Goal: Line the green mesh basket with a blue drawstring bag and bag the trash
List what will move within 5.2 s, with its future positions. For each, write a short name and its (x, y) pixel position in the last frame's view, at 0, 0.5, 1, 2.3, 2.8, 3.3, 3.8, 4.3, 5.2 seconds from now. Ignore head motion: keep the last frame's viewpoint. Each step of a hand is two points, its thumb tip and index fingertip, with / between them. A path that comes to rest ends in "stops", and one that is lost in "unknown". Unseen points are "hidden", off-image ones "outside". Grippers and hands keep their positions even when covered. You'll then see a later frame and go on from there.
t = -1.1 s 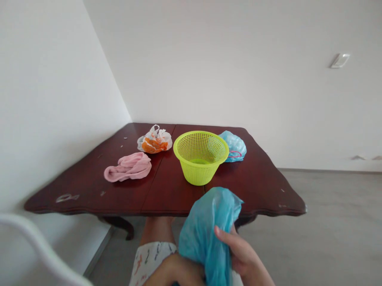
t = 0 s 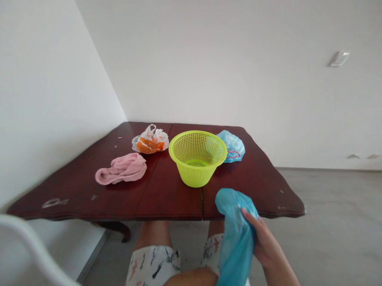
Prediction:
blue drawstring bag: (237, 234) (258, 203) (251, 168) (245, 173) stops
blue drawstring bag: (232, 146) (232, 146) (232, 146) (220, 135) (219, 146) (217, 164) (214, 194) (218, 192) (211, 201)
left hand: outside (262, 267)/(264, 257) (181, 212)/(189, 211) (166, 209)/(171, 211) (167, 210)/(172, 211) (190, 221)/(196, 214) (203, 201)/(212, 188) (206, 202)/(217, 189) (193, 195)/(197, 182)
right hand: (239, 212)/(233, 211) (268, 162)/(265, 165) (245, 151)/(255, 149) (223, 143)/(225, 144) unknown

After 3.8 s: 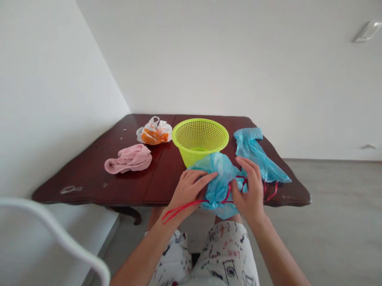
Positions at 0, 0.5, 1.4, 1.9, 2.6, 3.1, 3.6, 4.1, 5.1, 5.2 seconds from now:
blue drawstring bag: (218, 183) (222, 180) (215, 188) (212, 190) (214, 194) (214, 191) (220, 193) (220, 192) (218, 204) (217, 204)
left hand: (207, 189)/(216, 176) (210, 190)/(221, 177) (197, 183)/(201, 171) (191, 176)/(177, 182) (212, 184)/(209, 185) (194, 156)/(190, 162) (197, 158)/(193, 163) (183, 152)/(182, 155) (209, 189)/(209, 185) (207, 185)/(207, 185)
right hand: (233, 180)/(234, 163) (215, 197)/(224, 182) (231, 187)/(228, 181) (237, 186)/(235, 186) (229, 191)/(226, 191) (255, 199)/(247, 202) (276, 201)/(270, 211) (275, 197)/(272, 201) (230, 172)/(228, 186) (230, 173)/(227, 186)

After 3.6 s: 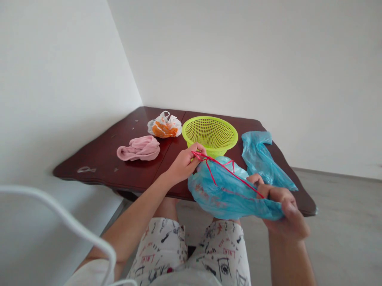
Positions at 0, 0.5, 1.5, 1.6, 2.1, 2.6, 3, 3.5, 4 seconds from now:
blue drawstring bag: (226, 190) (226, 189) (224, 199) (223, 199) (217, 189) (222, 195) (213, 194) (218, 187) (214, 194)
left hand: (206, 154)/(202, 158) (193, 146)/(191, 150) (217, 184)/(216, 180) (215, 180)/(214, 180) (185, 147)/(183, 153) (203, 159)/(195, 158) (211, 163)/(198, 160) (187, 143)/(182, 148) (169, 143)/(184, 160)
right hand: (283, 203)/(275, 213) (282, 199)/(278, 204) (239, 170)/(235, 183) (239, 171)/(234, 183) (249, 169)/(246, 182) (277, 179)/(277, 171) (217, 185)/(220, 178) (243, 180)/(247, 174) (222, 193)/(222, 193)

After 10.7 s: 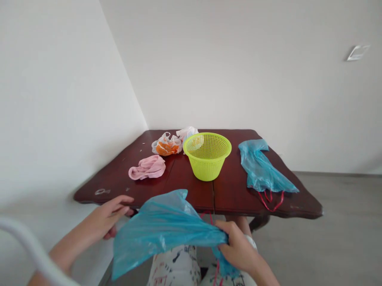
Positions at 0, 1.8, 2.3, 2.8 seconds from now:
blue drawstring bag: (167, 229) (281, 116) (254, 162) (258, 163)
left hand: (134, 206)/(132, 199) (190, 217)/(195, 223) (155, 171)/(149, 162) (157, 172)/(150, 163)
right hand: (222, 249)/(217, 244) (299, 118)/(301, 104) (261, 179)/(258, 167) (258, 186)/(260, 175)

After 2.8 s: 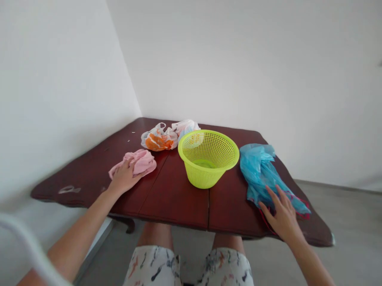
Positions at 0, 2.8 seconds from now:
blue drawstring bag: (266, 175) (291, 207)
left hand: (144, 170)/(137, 159) (209, 243)/(208, 196)
right hand: (263, 202)/(265, 188) (241, 201)/(236, 148)

